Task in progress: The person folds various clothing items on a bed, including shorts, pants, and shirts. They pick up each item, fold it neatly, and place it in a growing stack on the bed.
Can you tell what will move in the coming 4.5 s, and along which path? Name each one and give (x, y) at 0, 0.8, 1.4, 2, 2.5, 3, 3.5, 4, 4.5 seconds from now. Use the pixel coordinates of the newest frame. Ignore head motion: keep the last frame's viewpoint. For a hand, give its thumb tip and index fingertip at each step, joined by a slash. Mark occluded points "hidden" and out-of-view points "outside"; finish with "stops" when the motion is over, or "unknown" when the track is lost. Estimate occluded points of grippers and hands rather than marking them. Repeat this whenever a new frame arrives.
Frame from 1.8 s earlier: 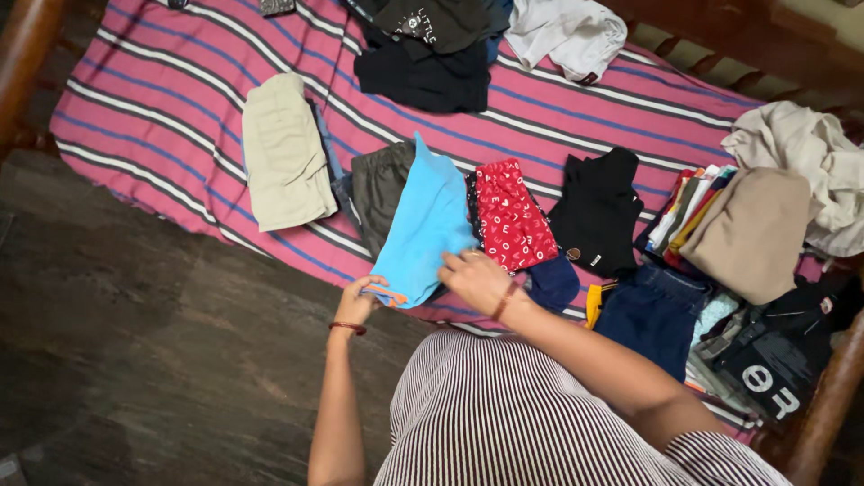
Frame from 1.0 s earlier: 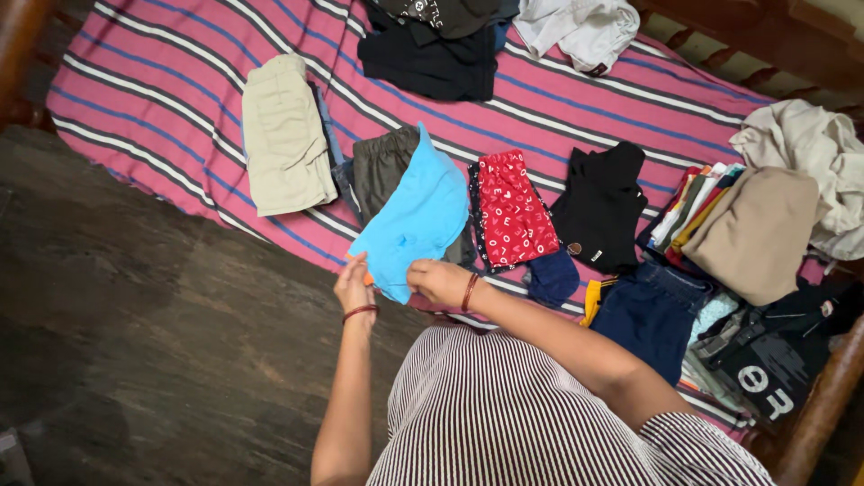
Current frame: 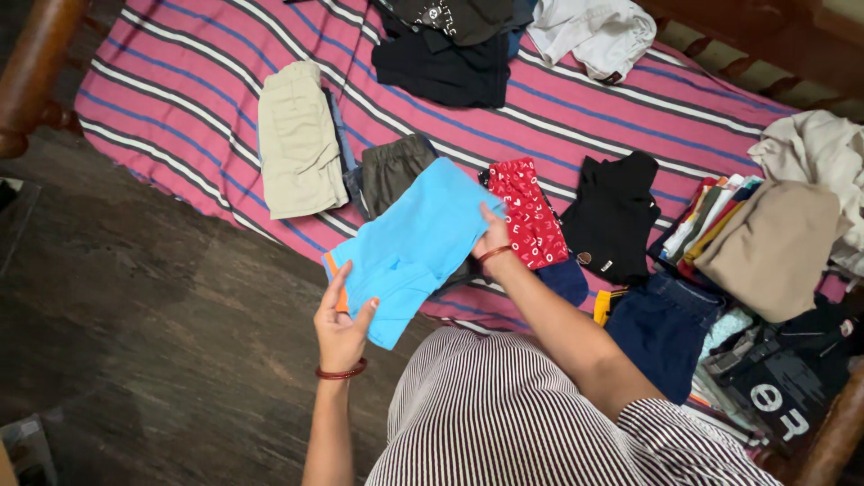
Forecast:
light blue shirt: (416, 248) (475, 222) (441, 231) (397, 241) (414, 252) (555, 266) (643, 302) (696, 348) (757, 348)
left hand: (375, 299)/(348, 263) (398, 274)/(393, 244) (421, 237)/(429, 215) (394, 265)/(376, 249) (441, 253)/(434, 193) (493, 264)/(500, 237) (553, 275)/(549, 252) (597, 331)/(599, 307) (646, 350)/(657, 302)
right hand: (480, 196)/(462, 191) (564, 196)/(560, 181) (496, 233)/(501, 219) (451, 234)/(455, 217) (450, 245)/(447, 233) (617, 237)/(553, 228) (597, 317)/(588, 295) (639, 372)/(649, 343) (693, 373)/(715, 353)

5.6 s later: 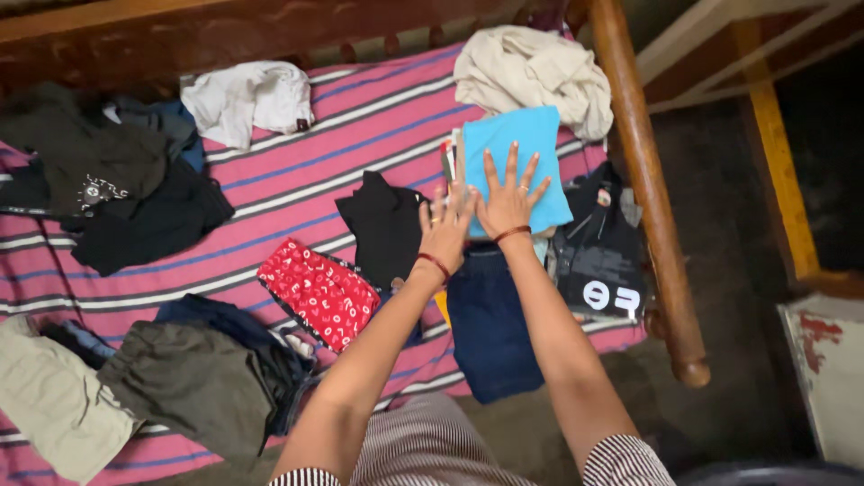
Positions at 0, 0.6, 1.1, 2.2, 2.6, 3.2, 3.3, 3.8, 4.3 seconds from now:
light blue shirt: (516, 165) (513, 163) (502, 157) (495, 160) stops
dark olive shorts with white print: (92, 155) (92, 155) (92, 155) (92, 155) (104, 168) (30, 163) outside (68, 356) (161, 371)
left hand: (461, 236)/(471, 192) (500, 161)/(491, 128) (487, 151)/(478, 122) (166, 311)/(107, 278) (131, 310)/(78, 270) (97, 315)/(48, 278) (57, 312)/outside (104, 343)/(92, 299) (114, 368)/(100, 348)
right hand: (472, 191)/(487, 154) (451, 199)/(486, 158) (445, 191)/(484, 146) (199, 244)/(203, 235) (161, 172)/(186, 152) (71, 177)/(83, 164) (58, 216)/(63, 201) (115, 275)/(109, 263) (267, 340)/(225, 324)

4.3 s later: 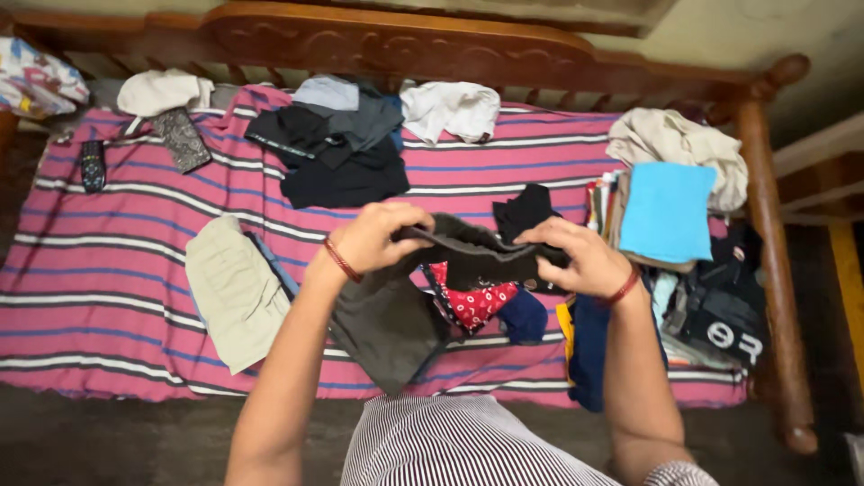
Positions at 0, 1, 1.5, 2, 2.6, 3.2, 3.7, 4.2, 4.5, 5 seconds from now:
dark olive shorts with white print: (466, 257) (500, 296) (497, 277) (500, 266) (483, 297) (498, 257) (503, 293) (491, 285) (479, 292) (499, 270)
left hand: (426, 246)/(427, 227) (416, 258)/(411, 277) (429, 264)/(419, 267) (444, 258)/(416, 254) (426, 278)/(420, 268) (440, 269)/(434, 254) (431, 278)/(413, 286) (429, 281)/(411, 290) (408, 273)/(384, 286) (433, 264)/(439, 257)
right hand: (538, 264)/(521, 239) (577, 257)/(565, 275) (564, 223)/(552, 237) (549, 245)/(583, 244) (533, 293)/(538, 280) (536, 264)/(556, 252) (576, 234)/(589, 246) (568, 249)/(595, 252) (575, 237)/(587, 239) (565, 215)/(555, 218)

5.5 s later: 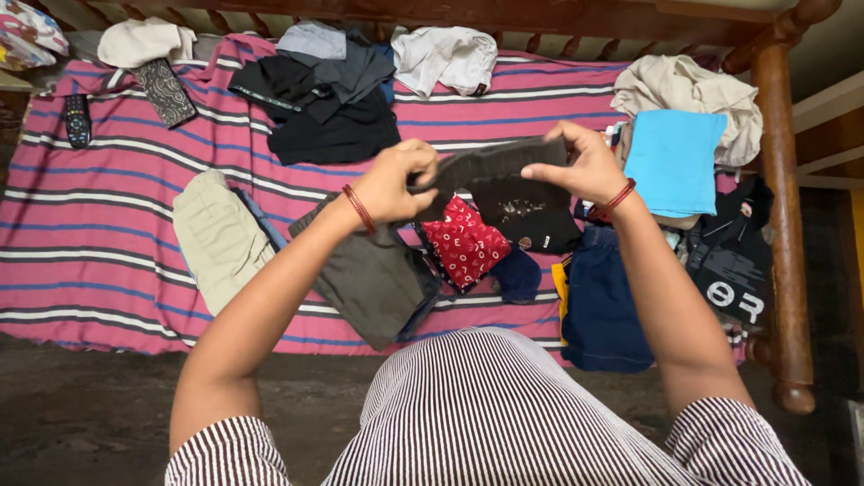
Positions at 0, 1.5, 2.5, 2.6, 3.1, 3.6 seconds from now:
dark olive shorts with white print: (493, 182) (408, 217) (345, 261) (341, 273) (362, 279) (368, 280)
left hand: (432, 196)/(415, 182) (369, 246)/(395, 220) (279, 237)/(265, 218) (283, 236)/(267, 210) (316, 240)/(314, 222) (326, 248)/(322, 232)
right hand: (528, 173)/(548, 157) (467, 234)/(481, 198) (420, 269)/(417, 255) (406, 276)/(404, 261) (408, 304)/(405, 272) (397, 309)/(414, 309)

